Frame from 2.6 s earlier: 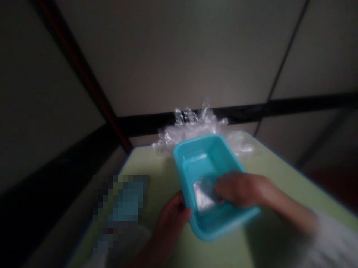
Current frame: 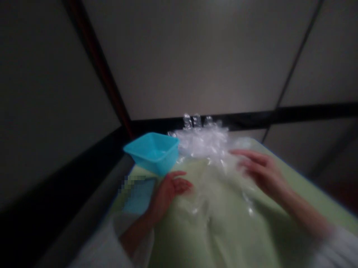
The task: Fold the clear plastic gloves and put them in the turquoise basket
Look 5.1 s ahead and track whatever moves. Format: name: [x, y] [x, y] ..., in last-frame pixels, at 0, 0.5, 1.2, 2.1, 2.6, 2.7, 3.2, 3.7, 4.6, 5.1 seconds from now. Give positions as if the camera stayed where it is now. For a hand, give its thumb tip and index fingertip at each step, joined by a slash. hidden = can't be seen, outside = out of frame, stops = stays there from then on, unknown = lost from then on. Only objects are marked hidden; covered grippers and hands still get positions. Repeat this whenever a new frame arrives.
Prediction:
clear plastic glove: [217, 192] [220, 214] [213, 220] [208, 224] [209, 220] [211, 219] [211, 221] [209, 212] [206, 201] [208, 205]
left hand: [175, 172]/[185, 175] [197, 204]/[192, 186] [205, 230]/[208, 198] [197, 200]/[195, 182] [191, 191]/[188, 177] [191, 191]/[188, 177] [189, 192]/[189, 180] [220, 242]/[235, 240] [160, 171]/[174, 165] [185, 193]/[191, 186]
right hand: [242, 163]/[233, 155] [236, 181]/[226, 170] [222, 181]/[212, 178] [214, 198]/[210, 178] [224, 183]/[220, 171] [226, 180]/[220, 170] [227, 180]/[228, 182] [227, 172]/[229, 179] [253, 197]/[245, 205] [226, 200]/[219, 201]

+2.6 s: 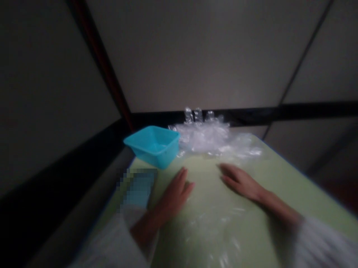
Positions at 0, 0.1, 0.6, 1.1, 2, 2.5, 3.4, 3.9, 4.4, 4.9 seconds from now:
clear plastic glove: [208, 212] [209, 211] [210, 214] [208, 204] [206, 194] [207, 197] [214, 210] [213, 213] [216, 209] [214, 208]
left hand: [191, 185]/[188, 171] [190, 185]/[188, 171] [189, 185]/[189, 174] [218, 233]/[234, 232] [161, 164]/[175, 158] [185, 186]/[191, 179] [195, 195]/[197, 180] [198, 199]/[196, 179] [199, 199]/[196, 180] [194, 197]/[199, 178]
right hand: [224, 178]/[220, 166] [225, 175]/[220, 165] [226, 175]/[227, 177] [227, 167]/[228, 173] [252, 192]/[243, 199] [225, 194]/[218, 194] [216, 196]/[204, 177] [210, 205]/[199, 183] [231, 188]/[220, 171] [229, 191]/[216, 175]

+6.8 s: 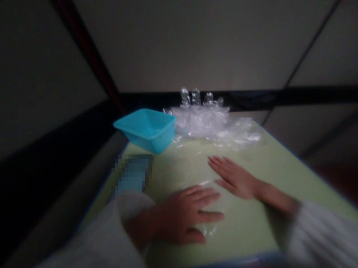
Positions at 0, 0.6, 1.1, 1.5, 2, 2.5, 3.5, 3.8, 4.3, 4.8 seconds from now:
left hand: [209, 249]/[224, 218] outside [220, 267]/[232, 266] [213, 223]/[224, 211] [212, 235]/[229, 212] [213, 238]/[229, 210] [201, 223]/[213, 216] [206, 229]/[211, 221] [202, 225]/[217, 228] [206, 213]/[214, 192]
right hand: [217, 182]/[209, 163] [221, 181]/[213, 162] [221, 182]/[213, 163] [216, 178]/[208, 160] [213, 185]/[207, 163] [227, 172]/[220, 155] [221, 187]/[222, 192] [225, 219]/[223, 207] [218, 190]/[216, 192] [221, 184]/[217, 184]

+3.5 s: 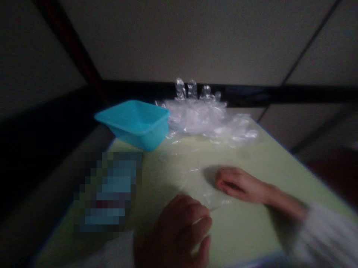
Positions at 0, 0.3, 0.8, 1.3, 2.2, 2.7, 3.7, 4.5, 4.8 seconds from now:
clear plastic glove: [191, 182] [192, 181] [190, 181] [192, 174] [199, 171] [201, 174] [200, 186] [202, 188] [205, 192]
left hand: [198, 231]/[213, 224] [202, 234]/[208, 225] [200, 232]/[217, 236] [203, 216]/[211, 193] [199, 210]/[208, 192] [191, 193]/[195, 174] [193, 201]/[199, 177] [191, 192]/[195, 176] [193, 202]/[197, 179]
right hand: [219, 187]/[220, 193] [224, 223]/[221, 209] [216, 191]/[214, 193] [220, 185]/[216, 185] [232, 165]/[223, 161] [227, 194]/[214, 186] [228, 259]/[224, 262] outside [222, 165]/[216, 163]

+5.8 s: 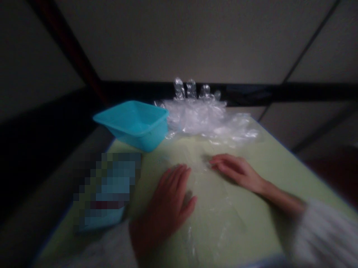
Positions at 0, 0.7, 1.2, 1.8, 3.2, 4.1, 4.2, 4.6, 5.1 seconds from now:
clear plastic glove: [207, 195] [205, 198] [205, 198] [204, 200] [197, 197] [198, 193] [197, 188] [200, 184] [201, 187]
left hand: [190, 195]/[192, 170] [190, 200]/[198, 174] [189, 195]/[195, 172] [188, 195]/[194, 170] [178, 174]/[179, 171] [178, 199]/[190, 188] [176, 202]/[189, 187] [190, 222]/[202, 193] [185, 202]/[199, 190]
right hand: [221, 168]/[211, 157] [213, 199]/[200, 166] unknown

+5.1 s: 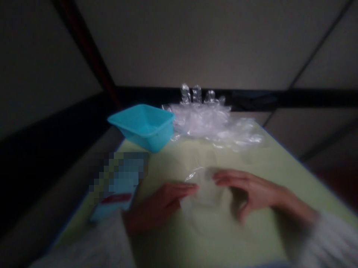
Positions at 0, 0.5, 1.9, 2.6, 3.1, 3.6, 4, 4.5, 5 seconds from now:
clear plastic glove: [202, 188] [200, 183] [196, 172] [198, 173] [197, 174] [197, 173] [197, 173] [199, 171] [200, 170]
left hand: [187, 201]/[200, 191] [184, 201]/[198, 192] [175, 174]/[169, 158] [193, 210]/[196, 177] [193, 216]/[202, 184] [188, 200]/[198, 187] [185, 199]/[191, 180] [186, 199]/[192, 184] [182, 186]/[190, 183]
right hand: [239, 224]/[216, 187] [225, 201]/[211, 198] [218, 169]/[220, 153] [215, 211]/[205, 172] [218, 209]/[204, 179] [223, 204]/[213, 201] [223, 189]/[215, 187] [224, 183]/[219, 181] [229, 177]/[220, 174]

